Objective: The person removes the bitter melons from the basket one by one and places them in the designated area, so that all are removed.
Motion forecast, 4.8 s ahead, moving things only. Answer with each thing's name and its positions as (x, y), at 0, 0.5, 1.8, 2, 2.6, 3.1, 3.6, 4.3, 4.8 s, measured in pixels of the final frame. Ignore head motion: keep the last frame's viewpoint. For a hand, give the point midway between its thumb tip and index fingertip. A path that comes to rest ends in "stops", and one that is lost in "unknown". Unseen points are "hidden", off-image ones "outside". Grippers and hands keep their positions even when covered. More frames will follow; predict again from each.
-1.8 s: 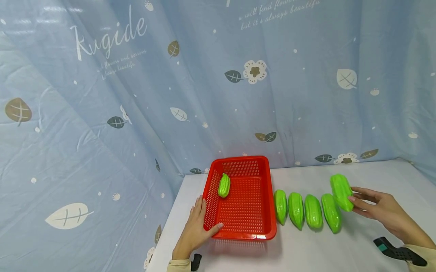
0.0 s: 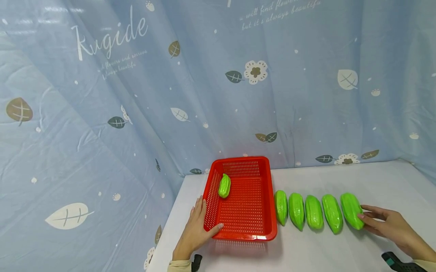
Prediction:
right hand: (361, 215) (361, 218) (368, 220) (369, 213) (346, 189) (313, 182) (278, 178) (244, 177) (235, 178)

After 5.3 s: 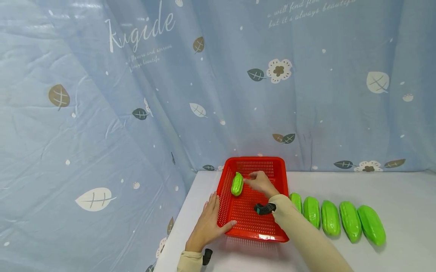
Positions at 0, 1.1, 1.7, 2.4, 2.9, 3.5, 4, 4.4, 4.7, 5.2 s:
green bitter melon: (237, 184) (237, 184) (238, 185) (238, 184) (237, 183) (242, 178) (246, 175) (251, 173) (256, 172) (269, 174)
right hand: (245, 179) (243, 186) (239, 187) (236, 189) (236, 187) (242, 182) (248, 180) (253, 177) (259, 176) (274, 179)

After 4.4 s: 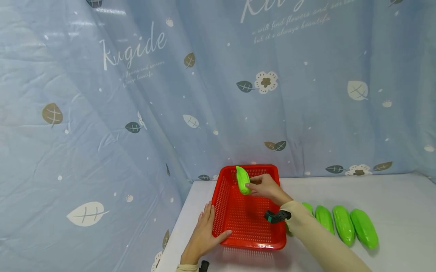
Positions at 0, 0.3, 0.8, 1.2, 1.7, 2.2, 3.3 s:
green bitter melon: (243, 181) (248, 179) (260, 181) (273, 183) (295, 186) (325, 189) (372, 207)
right hand: (246, 185) (251, 183) (265, 185) (278, 186) (303, 191) (336, 194) (387, 215)

